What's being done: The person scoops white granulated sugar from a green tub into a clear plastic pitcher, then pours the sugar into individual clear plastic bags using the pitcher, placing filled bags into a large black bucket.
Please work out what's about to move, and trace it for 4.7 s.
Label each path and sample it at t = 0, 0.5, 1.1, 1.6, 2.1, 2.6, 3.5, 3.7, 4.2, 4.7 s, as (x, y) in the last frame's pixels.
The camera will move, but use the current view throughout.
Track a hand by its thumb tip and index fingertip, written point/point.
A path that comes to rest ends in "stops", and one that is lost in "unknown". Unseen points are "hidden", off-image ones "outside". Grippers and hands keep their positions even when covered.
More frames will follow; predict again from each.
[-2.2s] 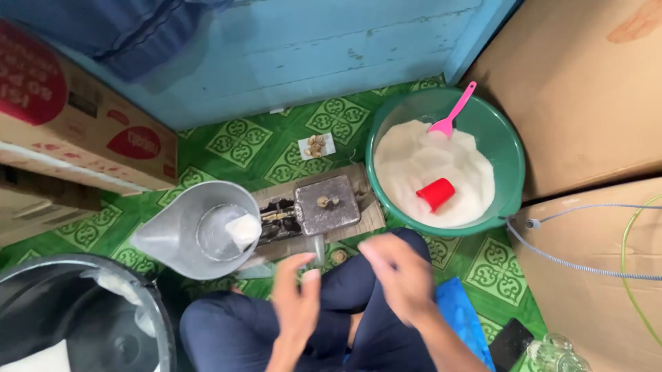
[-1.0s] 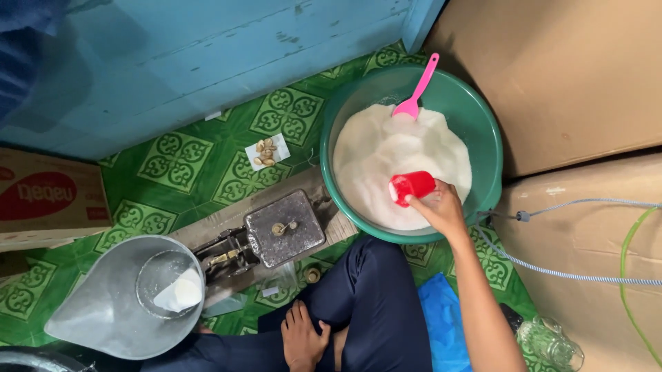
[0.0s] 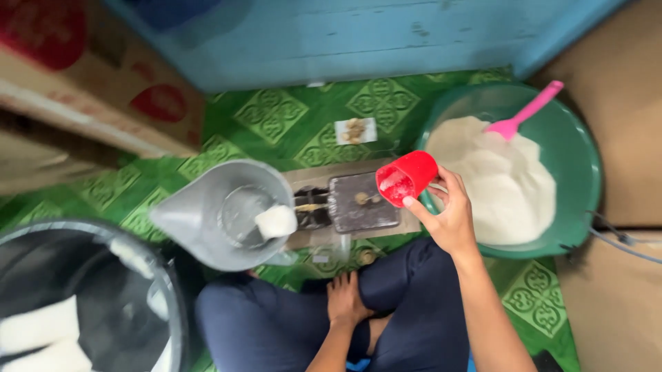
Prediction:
red plastic cup: (407, 177) (301, 191) (271, 203) (271, 202) (297, 193) (474, 177) (468, 180) (479, 185) (496, 190) (412, 185)
right hand: (410, 202)/(431, 167) (297, 227)/(310, 171) (274, 235)/(271, 183) (274, 233)/(270, 181) (296, 223)/(306, 177) (462, 197)/(495, 173) (460, 197)/(489, 173) (472, 200)/(501, 183) (496, 209)/(519, 191) (414, 214)/(433, 175)

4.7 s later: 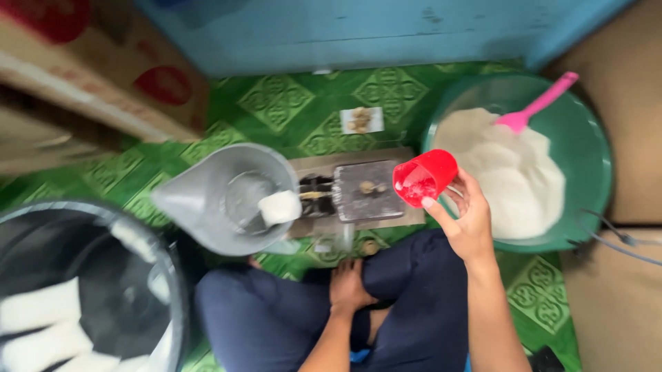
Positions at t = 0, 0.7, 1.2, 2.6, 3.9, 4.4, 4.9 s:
red plastic cup: (425, 177) (273, 182) (257, 184) (265, 180) (493, 177) (493, 183) (506, 183)
right hand: (428, 206)/(449, 167) (282, 214)/(287, 159) (273, 214)/(268, 160) (279, 211)/(277, 157) (479, 193)/(516, 173) (485, 199)/(513, 182) (503, 204)/(528, 185)

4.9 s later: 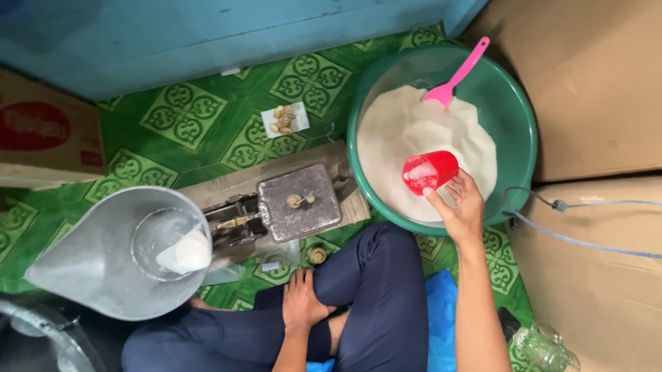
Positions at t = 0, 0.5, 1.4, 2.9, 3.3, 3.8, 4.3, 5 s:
red plastic cup: (430, 172) (313, 189) (134, 250) (134, 247) (166, 232) (306, 197) (421, 172) (394, 165)
right hand: (430, 194)/(451, 169) (321, 219)/(335, 173) (163, 278)/(132, 225) (170, 275)/(132, 221) (185, 266)/(180, 205) (319, 221)/(327, 182) (412, 195)/(443, 161) (386, 184)/(408, 161)

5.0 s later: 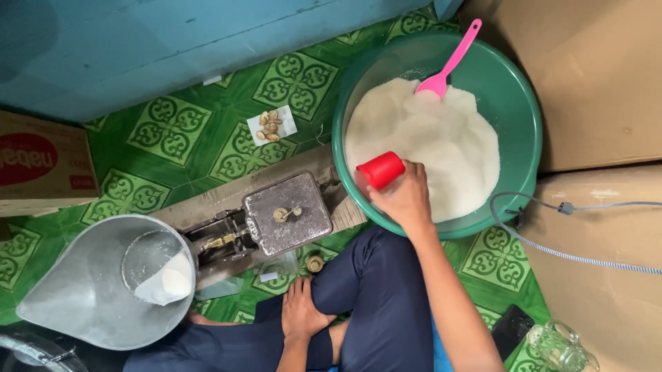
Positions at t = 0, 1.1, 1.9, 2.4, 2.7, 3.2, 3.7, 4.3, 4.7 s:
red plastic cup: (381, 170) (349, 194) (110, 286) (88, 302) (87, 304) (89, 303) (89, 302) (94, 300) (158, 264)
right hand: (374, 191)/(395, 165) (358, 218)/(372, 183) (138, 316)/(112, 260) (125, 323)/(78, 283) (126, 328)/(78, 283) (128, 326)/(81, 281) (129, 327)/(80, 280) (132, 324)/(86, 277) (178, 296)/(173, 238)

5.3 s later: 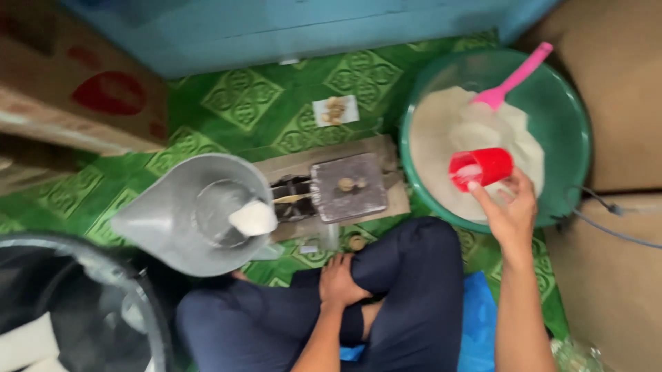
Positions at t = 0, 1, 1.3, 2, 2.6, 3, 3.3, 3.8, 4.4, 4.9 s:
red plastic cup: (480, 168) (459, 183) (478, 177) (420, 170) (271, 187) (237, 193) (232, 195) (228, 195) (224, 198) (222, 201)
right hand: (476, 189)/(507, 168) (452, 194)/(476, 182) (478, 192)/(497, 180) (428, 192)/(443, 163) (282, 219)/(294, 165) (252, 225)/(251, 168) (251, 225)/(245, 169) (248, 225)/(238, 169) (244, 227)/(235, 171) (243, 229)/(231, 175)

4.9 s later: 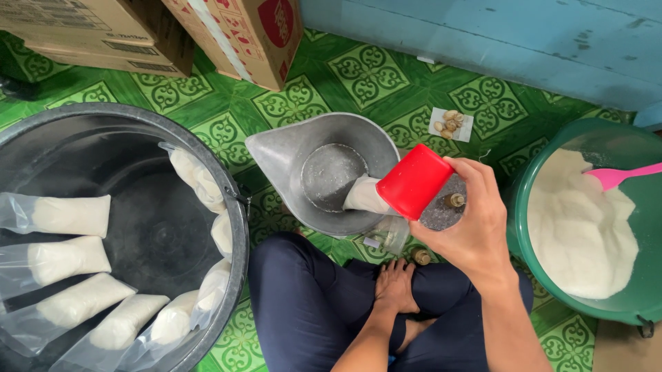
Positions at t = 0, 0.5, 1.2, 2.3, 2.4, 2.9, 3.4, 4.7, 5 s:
red plastic cup: (415, 181) (416, 181) (443, 189) (582, 231) (570, 230) (580, 241) (590, 235) (426, 182) (417, 181)
left hand: (412, 305)/(409, 269) (412, 305)/(409, 269) (412, 308)/(408, 266) (419, 318)/(414, 273) (419, 318)/(416, 274) (418, 320)/(414, 275) (417, 318)/(411, 273) (424, 316)/(408, 265) (423, 316)/(409, 265)
right hand: (415, 215)/(449, 162) (416, 216)/(449, 162) (454, 217)/(466, 179) (561, 238)/(607, 233) (551, 241)/(596, 234) (578, 255)/(598, 249) (594, 256)/(610, 241) (425, 221)/(461, 163) (420, 220)/(449, 163)

